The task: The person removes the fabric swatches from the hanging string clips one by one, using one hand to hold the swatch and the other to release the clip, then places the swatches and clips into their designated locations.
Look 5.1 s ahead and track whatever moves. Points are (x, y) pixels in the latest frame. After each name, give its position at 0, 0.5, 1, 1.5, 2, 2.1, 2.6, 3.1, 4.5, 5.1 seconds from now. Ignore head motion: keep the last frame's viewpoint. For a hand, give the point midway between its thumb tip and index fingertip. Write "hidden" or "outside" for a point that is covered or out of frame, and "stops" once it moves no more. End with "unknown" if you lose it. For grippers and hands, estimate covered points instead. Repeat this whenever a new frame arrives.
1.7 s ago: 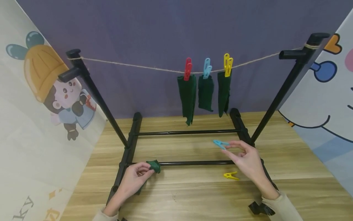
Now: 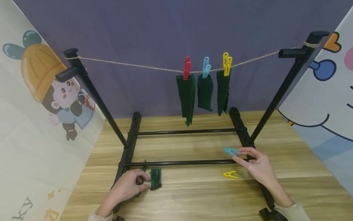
light blue clothespin: (232, 152) (230, 165) (231, 176) (229, 181) (228, 178) stops
left hand: (151, 187) (151, 180) (154, 177) (155, 173) (157, 168) (158, 167) (160, 162) (161, 161) (167, 151) (169, 145)
right hand: (238, 155) (237, 167) (237, 178) (237, 183) (235, 182) (235, 182) (234, 175) (232, 165) (228, 132) (225, 120)

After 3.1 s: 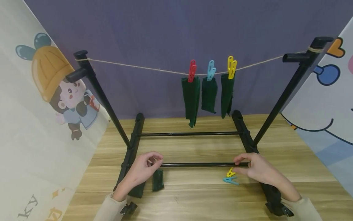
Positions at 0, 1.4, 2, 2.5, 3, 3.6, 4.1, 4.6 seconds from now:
left hand: (164, 162) (170, 153) (172, 146) (176, 140) (178, 132) (178, 126) (180, 121) (183, 114)
right hand: (235, 167) (231, 135) (228, 122) (224, 114) (220, 106) (216, 98) (214, 89) (208, 75)

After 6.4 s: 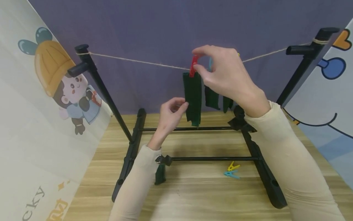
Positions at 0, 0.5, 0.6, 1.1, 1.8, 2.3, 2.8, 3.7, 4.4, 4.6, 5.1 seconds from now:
red clothespin: (194, 66) (195, 67) (195, 67) (195, 66) (198, 60) (200, 56) (200, 60) (198, 74) (200, 89) (203, 92) (205, 101)
long dark green fabric swatch: (193, 98) (192, 97) (191, 97) (190, 96) (189, 99) (187, 104) (184, 114) (180, 118) (180, 125) (176, 128) (173, 133)
left hand: (188, 102) (188, 103) (188, 103) (185, 102) (185, 103) (184, 105) (182, 107) (179, 111) (176, 122) (172, 126) (168, 132)
right hand: (195, 59) (199, 65) (199, 65) (201, 62) (203, 55) (207, 50) (209, 55) (205, 71) (207, 88) (209, 92) (211, 101)

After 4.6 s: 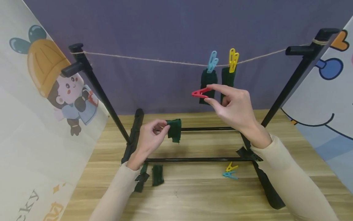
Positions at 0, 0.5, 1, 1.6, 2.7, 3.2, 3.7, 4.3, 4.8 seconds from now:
red clothespin: (201, 93) (203, 101) (205, 108) (211, 115) (220, 129) (223, 132) (224, 135) (227, 145) (231, 154)
long dark green fabric swatch: (174, 130) (172, 134) (172, 137) (174, 144) (177, 166) (178, 167) (179, 171) (177, 177) (173, 179)
left hand: (170, 127) (166, 133) (167, 137) (169, 143) (172, 172) (173, 172) (173, 181) (169, 186) (166, 176)
right hand: (208, 93) (209, 101) (211, 109) (217, 117) (227, 130) (230, 134) (231, 136) (233, 146) (238, 153)

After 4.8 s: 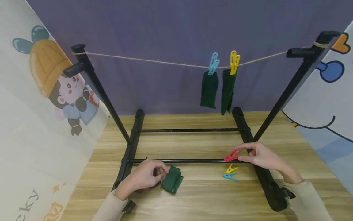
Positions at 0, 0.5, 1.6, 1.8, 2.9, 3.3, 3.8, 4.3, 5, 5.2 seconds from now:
red clothespin: (232, 156) (237, 163) (241, 169) (242, 169) (242, 168) (242, 168) (242, 167) (242, 166) (232, 172) (230, 171)
left hand: (166, 177) (168, 172) (173, 163) stops
right hand: (238, 154) (242, 162) (247, 176) (246, 177) (244, 173) (244, 172) (244, 172) (248, 173) (238, 173) (237, 173)

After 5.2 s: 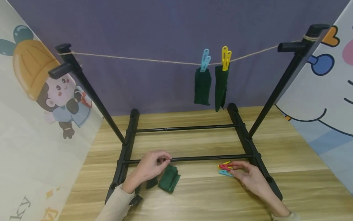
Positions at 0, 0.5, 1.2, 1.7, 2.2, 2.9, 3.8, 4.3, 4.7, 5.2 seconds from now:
left hand: (172, 162) (171, 162) (175, 154) (174, 145) (173, 135) (179, 128) (188, 110) (195, 94) (199, 88) (199, 89)
right hand: (233, 169) (240, 163) (247, 135) (244, 121) (239, 110) (237, 99) (230, 70) (214, 53) (207, 48) (210, 56)

